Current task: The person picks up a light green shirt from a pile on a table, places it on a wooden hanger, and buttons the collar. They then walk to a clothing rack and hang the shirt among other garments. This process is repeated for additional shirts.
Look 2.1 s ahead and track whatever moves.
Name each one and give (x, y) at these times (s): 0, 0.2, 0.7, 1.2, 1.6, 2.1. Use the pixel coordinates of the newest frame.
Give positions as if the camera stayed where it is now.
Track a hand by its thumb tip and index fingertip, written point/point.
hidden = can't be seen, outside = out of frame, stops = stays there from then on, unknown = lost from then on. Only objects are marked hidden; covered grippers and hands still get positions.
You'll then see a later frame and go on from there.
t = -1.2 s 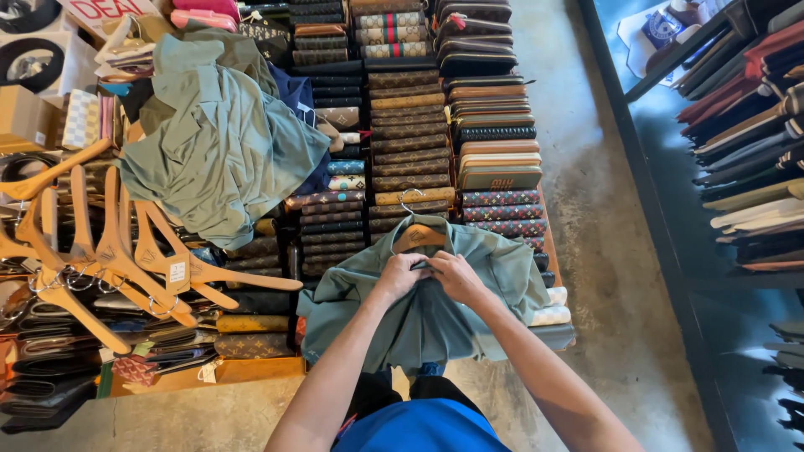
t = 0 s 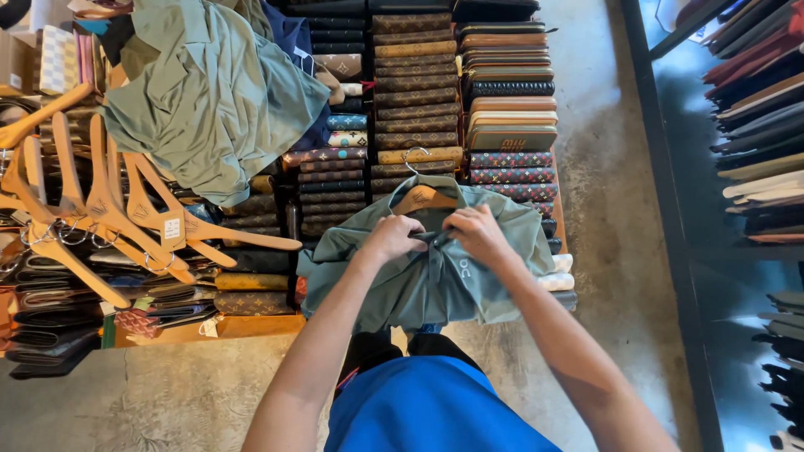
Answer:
left hand: (428, 249)/(425, 237) (403, 250)/(404, 238) (416, 245)/(417, 237) (416, 245)/(428, 228) (426, 238)/(437, 226) (423, 226)/(428, 223)
right hand: (446, 239)/(446, 228) (457, 232)/(461, 225) (463, 237)/(461, 232) (468, 234)/(467, 236) (464, 239)/(466, 234) (449, 236)/(452, 226)

